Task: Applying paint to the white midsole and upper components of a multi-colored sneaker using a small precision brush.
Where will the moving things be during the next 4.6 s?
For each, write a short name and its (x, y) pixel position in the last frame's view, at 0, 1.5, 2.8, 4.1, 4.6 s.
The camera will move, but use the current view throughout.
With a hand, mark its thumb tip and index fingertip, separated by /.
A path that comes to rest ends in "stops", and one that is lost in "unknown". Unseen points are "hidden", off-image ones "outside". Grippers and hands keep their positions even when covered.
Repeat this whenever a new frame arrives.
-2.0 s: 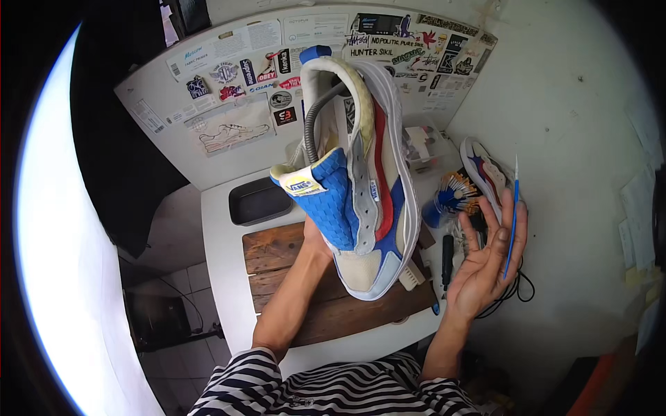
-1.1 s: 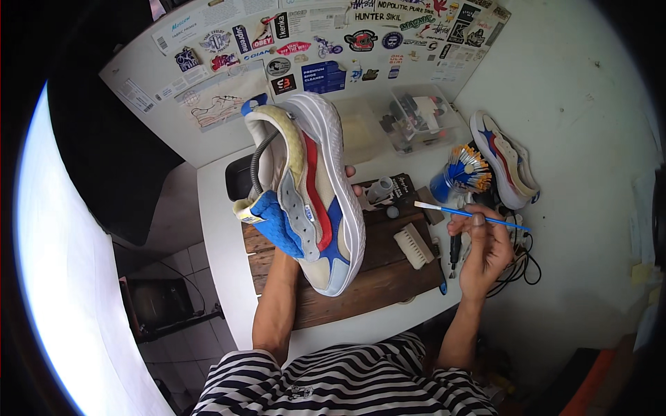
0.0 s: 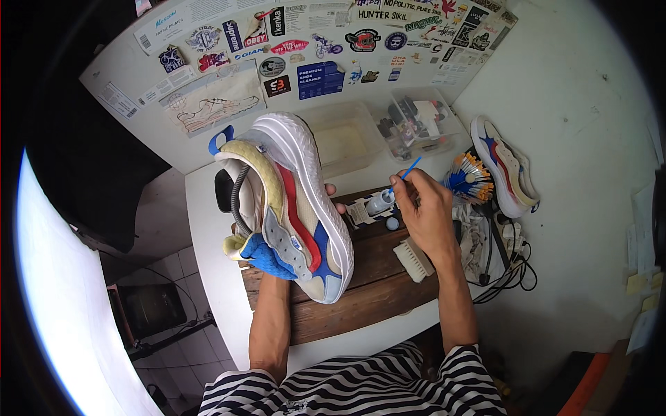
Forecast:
multi-colored sneaker with blue tongue: (289, 206) (315, 209) (324, 209) stops
thin blue paintbrush: (404, 175) (380, 284) (348, 291) (346, 293) (350, 288)
left hand: (256, 198)/(306, 168) (293, 185)/(346, 172) (305, 187)/(352, 177) stops
right hand: (394, 181)/(403, 185) (394, 300)/(394, 271) (339, 282)/(342, 274) (336, 281)/(337, 277) (339, 279)/(342, 274)

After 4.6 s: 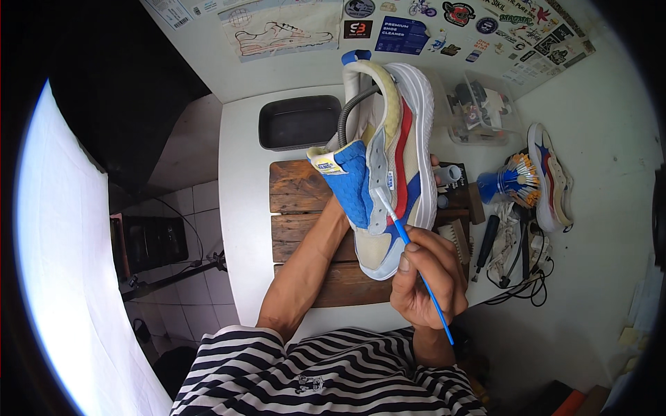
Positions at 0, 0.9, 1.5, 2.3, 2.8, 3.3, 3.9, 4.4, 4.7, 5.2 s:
thin blue paintbrush: (415, 262) (422, 267) (418, 264) (423, 272) (417, 269) (424, 270) (429, 266) (437, 260) (439, 246) (449, 250)
right hand: (402, 249)/(414, 244) (411, 253)/(421, 244) (408, 253)/(420, 245) (408, 255)/(416, 250) (403, 256)/(410, 251) (408, 257)/(418, 249) (413, 251)/(425, 245) (422, 250)/(434, 240) (427, 241)/(437, 231) (431, 242)/(445, 231)

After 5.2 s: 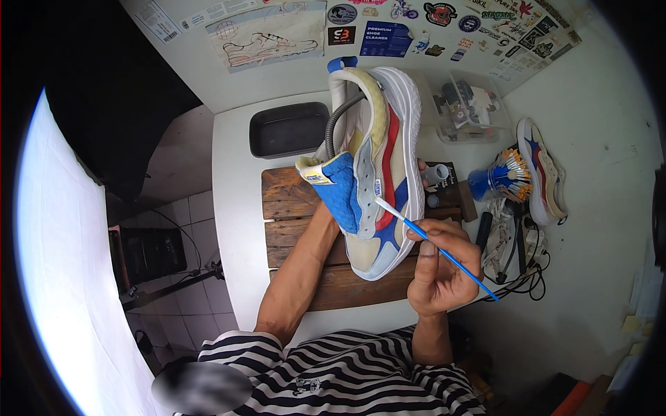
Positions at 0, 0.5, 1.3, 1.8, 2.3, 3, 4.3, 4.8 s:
multi-colored sneaker with blue tongue: (369, 170) (368, 169) (366, 167) (367, 167) (362, 166) (364, 166) (351, 161) (351, 160)
thin blue paintbrush: (437, 248) (429, 247) (422, 251) (424, 259) (415, 263) (426, 258) (470, 161) (485, 160)
left hand: (354, 146)/(405, 146) (355, 145)/(406, 147) (355, 142)/(404, 140) (356, 142)/(406, 140) (353, 142)/(401, 138) (349, 140)/(398, 137) (329, 128)/(388, 126) (330, 125)/(390, 126)
right hand: (419, 240)/(432, 228) (417, 242)/(430, 231) (413, 245)/(423, 236) (408, 248)/(419, 240) (401, 250)/(412, 242) (414, 246)/(425, 237) (460, 165)/(464, 166) (476, 160)/(480, 162)

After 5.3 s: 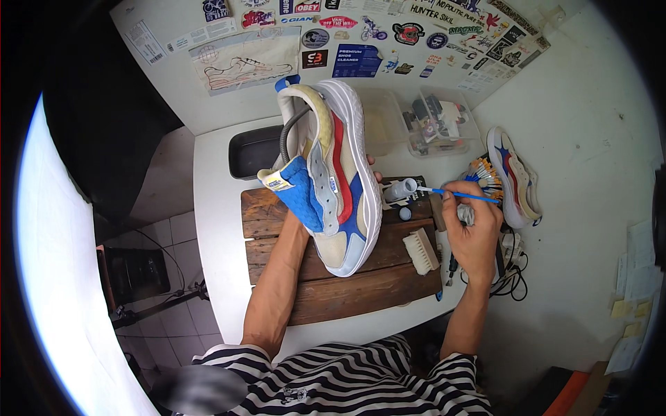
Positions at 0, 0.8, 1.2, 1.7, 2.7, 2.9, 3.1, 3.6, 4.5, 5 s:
thin blue paintbrush: (459, 194) (373, 260) (373, 261) (376, 256) (384, 262) (382, 267) (378, 256) (384, 263) (366, 263) (371, 267)
right hand: (448, 195)/(451, 189) (362, 249)/(371, 242) (363, 250)/(370, 242) (366, 247)/(374, 241) (369, 247)/(378, 240) (369, 252)/(377, 243) (367, 247)/(375, 241) (368, 249)/(378, 239) (359, 252)/(365, 246) (360, 253)/(366, 247)

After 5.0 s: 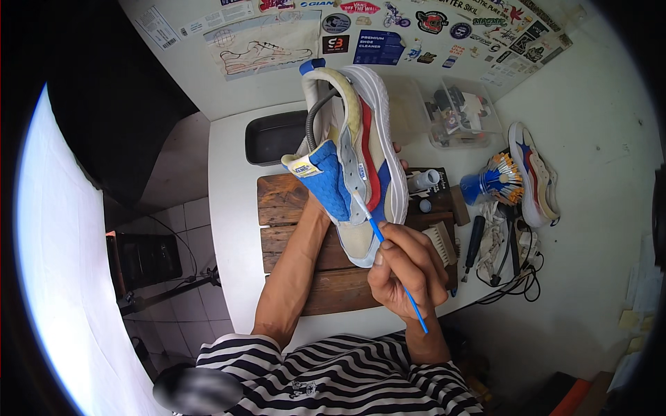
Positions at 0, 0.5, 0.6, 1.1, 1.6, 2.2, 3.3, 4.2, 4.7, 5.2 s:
thin blue paintbrush: (390, 260) (428, 258) (477, 237) (464, 167) (471, 168) (475, 194) (396, 260) (391, 265) (394, 258) (396, 257)
right hand: (379, 245)/(386, 239) (424, 245)/(435, 239) (466, 230)/(478, 225) (453, 170)/(459, 171) (462, 168)/(467, 169) (462, 193)/(467, 187) (385, 247)/(393, 241) (382, 250)/(388, 246) (385, 247)/(393, 242) (387, 246)/(396, 240)

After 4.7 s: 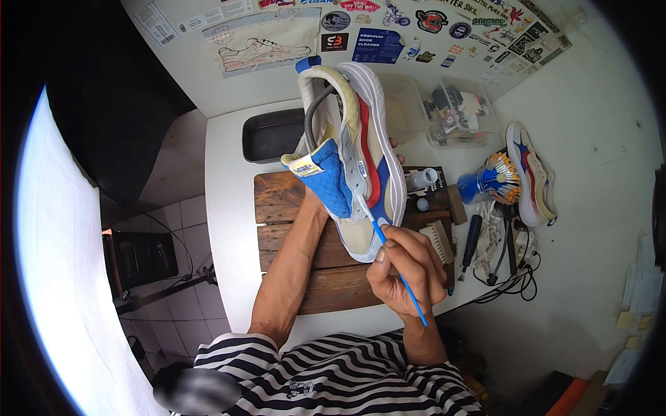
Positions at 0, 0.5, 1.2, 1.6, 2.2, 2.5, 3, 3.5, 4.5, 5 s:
thin blue paintbrush: (392, 257) (395, 256) (398, 262) (403, 259) (399, 259) (395, 257) (393, 263) (398, 256) (467, 163) (470, 160)
right hand: (383, 245)/(391, 241) (385, 245)/(395, 239) (389, 245)/(397, 240) (390, 243)/(398, 238) (387, 243)/(397, 236) (383, 244)/(392, 239) (382, 248)/(390, 243) (389, 244)/(397, 239) (454, 166)/(458, 167) (455, 163)/(461, 166)

